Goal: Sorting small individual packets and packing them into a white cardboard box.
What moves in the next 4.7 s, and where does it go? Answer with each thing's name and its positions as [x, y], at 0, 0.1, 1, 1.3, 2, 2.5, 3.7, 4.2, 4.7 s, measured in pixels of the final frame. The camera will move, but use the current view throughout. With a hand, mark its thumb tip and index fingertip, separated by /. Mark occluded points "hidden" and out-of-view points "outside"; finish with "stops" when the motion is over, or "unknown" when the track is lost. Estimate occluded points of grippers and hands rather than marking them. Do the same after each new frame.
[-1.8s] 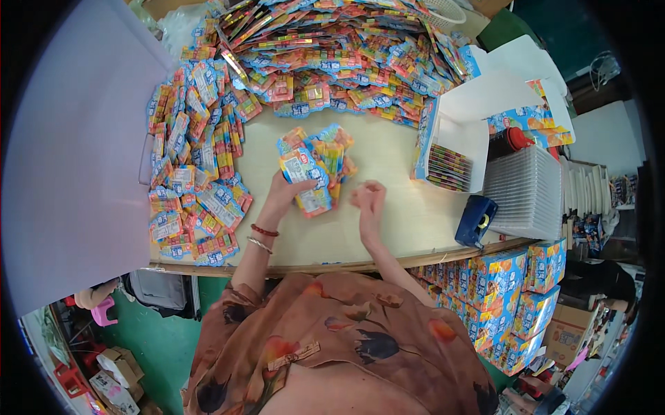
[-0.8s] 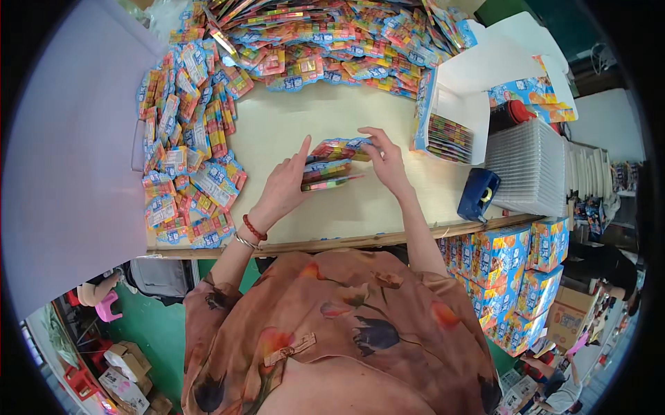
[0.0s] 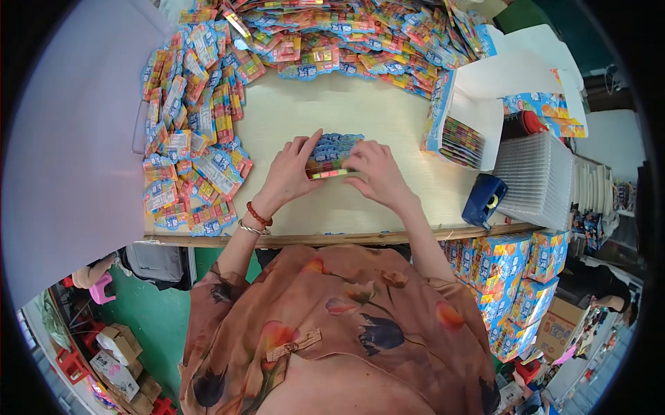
stack of colorful candy packets: [332, 157] [336, 158] [343, 168] [341, 167] [343, 167] [335, 161] [333, 159] [334, 164] [332, 177]
small bunch of colorful candy packets: hidden hidden hidden hidden hidden hidden [351, 2] [359, 59] [356, 117]
left hand: [321, 182]/[319, 130] [321, 187]/[320, 130] [321, 191]/[322, 145] [322, 189]/[316, 146] [325, 184]/[316, 144] [332, 188]/[306, 140] [323, 180]/[315, 151] [322, 182]/[313, 156] [320, 195]/[313, 166]
right hand: [349, 177]/[345, 161] [353, 181]/[351, 170] [400, 109]/[400, 105] [367, 132]/[359, 135] [396, 162]/[381, 151] [371, 128]/[360, 140] [355, 13]/[354, 9] [388, 84]/[391, 77] [382, 128]/[382, 122]

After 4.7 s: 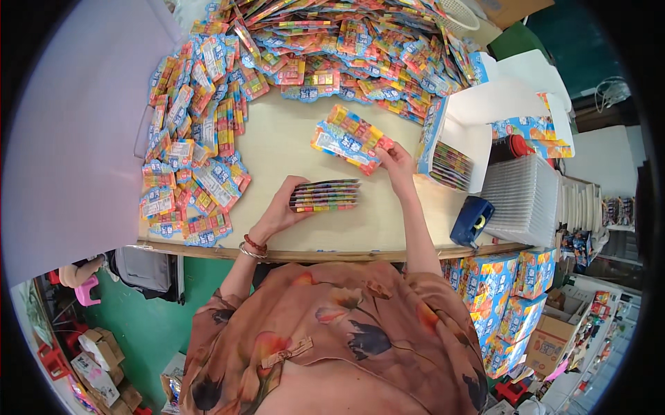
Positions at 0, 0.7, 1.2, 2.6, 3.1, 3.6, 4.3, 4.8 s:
small bunch of colorful candy packets: [351, 139] [342, 134] [316, 147] [311, 152] [321, 157] [333, 166] [334, 163] [319, 173]
left hand: [314, 213]/[309, 184] [316, 215]/[312, 185] [320, 220]/[321, 191] [320, 211]/[310, 181] [318, 213]/[313, 181] [316, 214]/[314, 180] [317, 200]/[300, 146] [314, 215]/[294, 170]
right hand: [376, 150]/[376, 145] [366, 138]/[368, 137] [311, 170]/[322, 169] [323, 118]/[318, 114] [341, 136]/[340, 133] [340, 119]/[335, 118] [379, 152]/[359, 142] [376, 178]/[350, 156]

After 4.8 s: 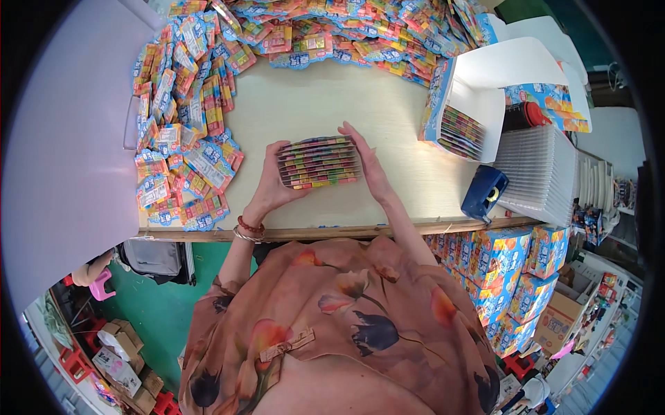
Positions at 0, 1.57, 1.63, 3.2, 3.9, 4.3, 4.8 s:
single colorful candy packet: [301, 51] [301, 51] [301, 51] [303, 52] [294, 137] [319, 136] hidden
left hand: [314, 189]/[290, 143] [306, 194]/[279, 131] [306, 194]/[276, 131] [309, 192]/[294, 148] [312, 189]/[279, 139] [315, 189]/[281, 128] [306, 195]/[289, 136]
right hand: [378, 147]/[349, 124] [353, 164]/[355, 139] [355, 164]/[357, 138] [321, 58]/[323, 65] [303, 130]/[305, 126] [354, 127]/[341, 116] [338, 201]/[341, 150]

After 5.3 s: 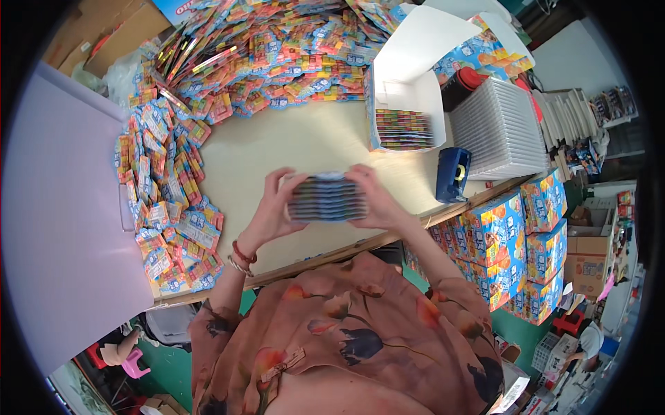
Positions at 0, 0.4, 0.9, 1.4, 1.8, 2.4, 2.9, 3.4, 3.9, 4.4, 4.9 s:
stack of colorful candy packets: [327, 198] [414, 80] [398, 88] [396, 92] hidden hidden hidden hidden hidden hidden hidden
white and blue printed cardboard box: [405, 111] [405, 111] [405, 111] [405, 111] [400, 107] [298, 187] [291, 184] [288, 181] [292, 181] [291, 183] [278, 183]
left hand: [308, 218]/[305, 174] [392, 93]/[419, 64] [382, 107]/[399, 72] [389, 99]/[387, 73] [363, 104]/[361, 100] [259, 193]/[252, 179] [257, 209]/[248, 190] [254, 205]/[242, 180] [270, 207]/[256, 182] [259, 227]/[255, 206] [300, 229]/[287, 206]
right hand: [352, 217]/[347, 174] [416, 110]/[433, 68] [405, 106]/[418, 69] [410, 108]/[405, 73] [429, 124]/[440, 103] [323, 177]/[327, 168] [305, 134]/[304, 133] [265, 132]/[262, 131] [271, 142]/[268, 138] [270, 139]/[265, 131] [336, 182]/[335, 175]

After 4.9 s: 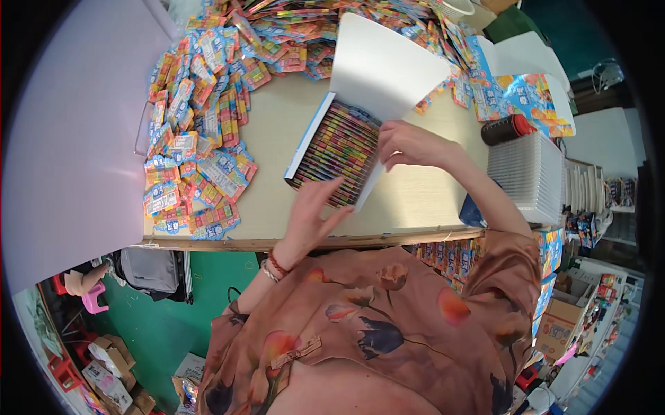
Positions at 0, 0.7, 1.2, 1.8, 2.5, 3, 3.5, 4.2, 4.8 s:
white and blue printed cardboard box: [338, 153] [334, 153] [356, 140] [357, 139] [362, 137] [363, 142] [358, 141] [362, 140] [366, 139]
piece of clear tape: hidden hidden hidden hidden hidden hidden hidden [482, 214] [471, 231]
left hand: [342, 205]/[341, 177] [349, 213]/[351, 186] [370, 167]/[371, 140] [317, 106]/[331, 96] [328, 179]/[331, 158] [338, 192]/[347, 170] [347, 195]/[369, 181] unknown
right hand: [389, 171]/[388, 164] [354, 180]/[381, 161] [384, 102]/[387, 108] [402, 136]/[391, 122] [392, 181]/[392, 159] [390, 192]/[388, 177] [378, 195]/[382, 180] [485, 218]/[481, 223] [469, 230]/[464, 233]

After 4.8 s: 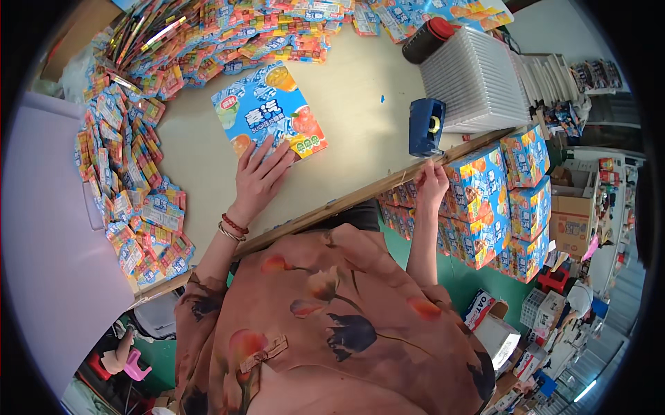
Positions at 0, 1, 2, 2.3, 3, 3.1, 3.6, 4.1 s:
white and blue printed cardboard box: [269, 116] [270, 117] [271, 117] [270, 123] [436, 199] [479, 234] [417, 290] [397, 261]
piece of clear tape: [431, 160] [302, 161] hidden hidden hidden hidden hidden hidden
left hand: [283, 168]/[291, 152] [289, 167]/[297, 150] [291, 165]/[289, 139] [250, 158]/[230, 142] [313, 277]/[320, 193] [304, 303]/[319, 229] [401, 359]/[432, 327] [447, 361]/[463, 349]
right hand: [428, 159]/[423, 164] [305, 164]/[302, 169] [326, 97]/[318, 107] [298, 112]/[302, 119] [452, 245]/[459, 218] [480, 282]/[489, 256] [423, 302]/[424, 298] [402, 265]/[407, 268]

